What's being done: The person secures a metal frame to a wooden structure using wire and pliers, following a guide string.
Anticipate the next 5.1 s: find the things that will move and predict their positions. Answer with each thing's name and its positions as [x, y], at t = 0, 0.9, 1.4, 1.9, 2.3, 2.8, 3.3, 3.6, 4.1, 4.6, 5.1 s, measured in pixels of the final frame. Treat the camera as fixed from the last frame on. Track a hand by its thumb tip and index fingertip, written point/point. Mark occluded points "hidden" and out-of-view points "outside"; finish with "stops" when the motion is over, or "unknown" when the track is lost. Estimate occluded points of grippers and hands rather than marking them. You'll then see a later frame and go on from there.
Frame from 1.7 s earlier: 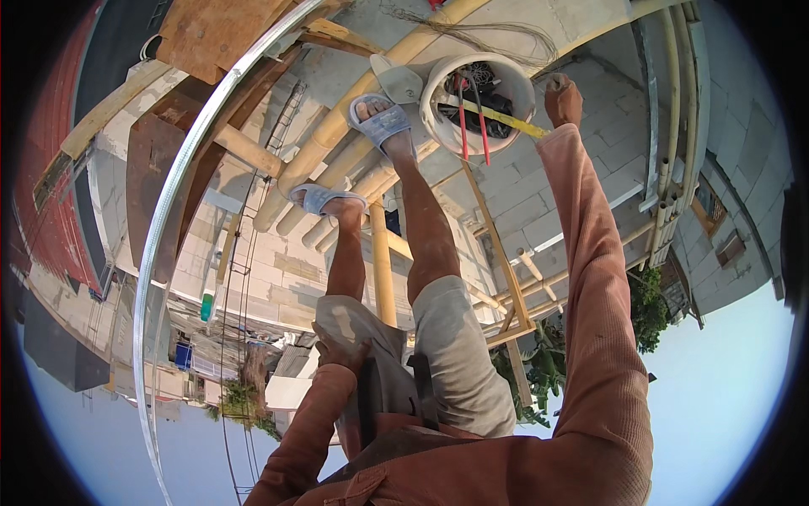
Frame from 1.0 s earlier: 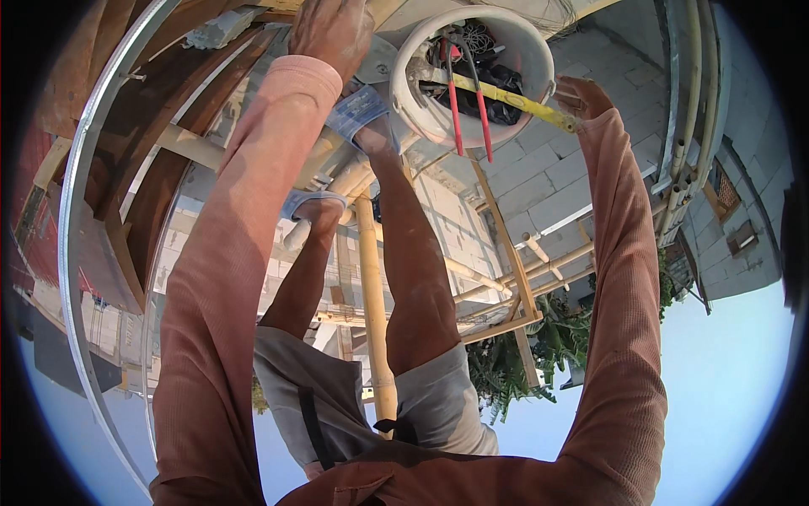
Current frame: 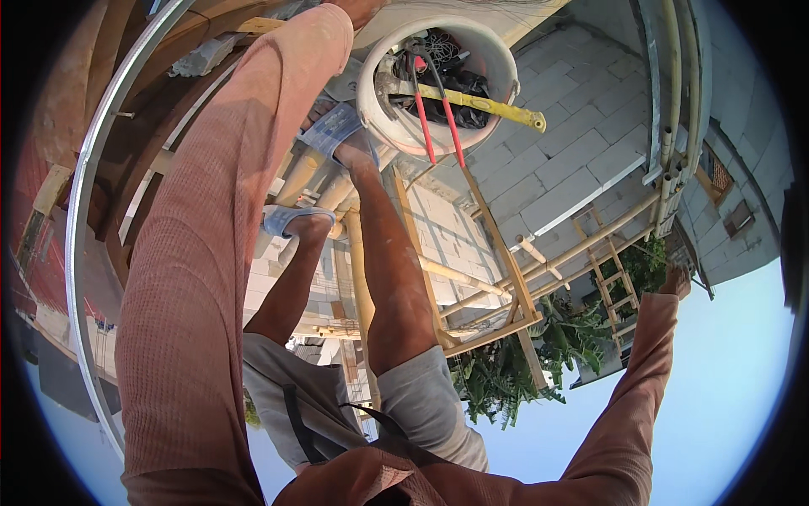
left hand: [384, 1]/outside outside outside/[209, 495] outside outside outside outside outside outside outside outside
right hand: [676, 246]/[679, 245] outside outside outside unknown

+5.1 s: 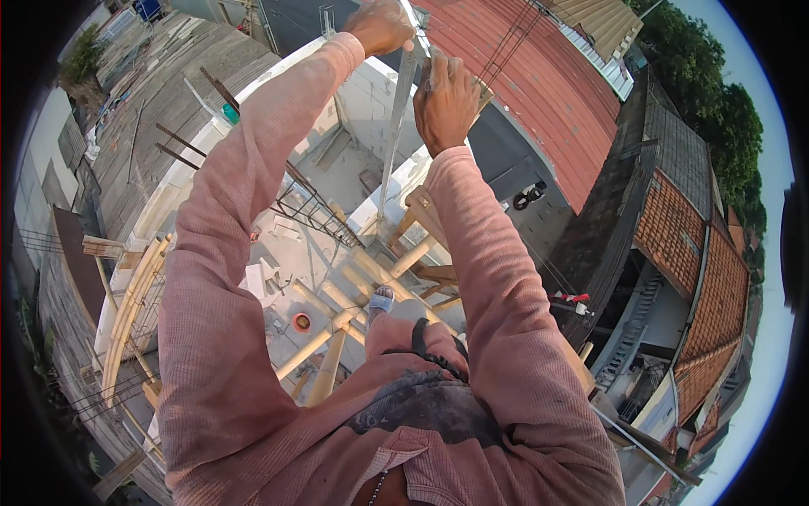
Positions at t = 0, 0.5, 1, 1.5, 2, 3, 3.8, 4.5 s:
red-handled pliers: hidden hidden hidden [485, 375] [455, 373] [512, 362] [535, 178] [488, 56]
left hand: [423, 26]/[416, 30] [425, 26]/[412, 33] [423, 53]/[409, 59] [333, 203]/[331, 210] [337, 339]/[320, 337] [348, 249]/[343, 247] [375, 20]/[393, 20] [418, 34]/[417, 22]
right hand: [427, 78]/[430, 59] [403, 60]/[395, 54] [411, 142]/[410, 120] [474, 369]/[471, 365] [446, 377]/[452, 383] [511, 362]/[503, 361] [538, 204]/[539, 178] [498, 81]/[474, 55]

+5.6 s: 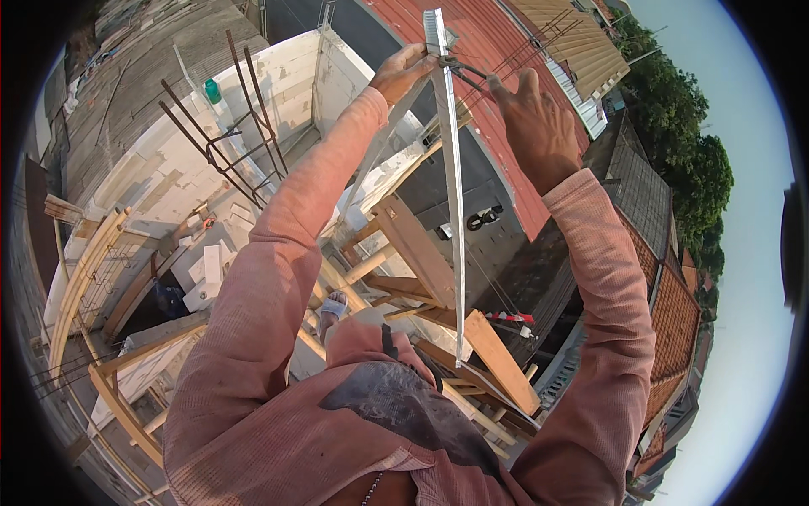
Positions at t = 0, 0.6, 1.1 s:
red-handled pliers: [488, 83] [502, 83] [509, 85]

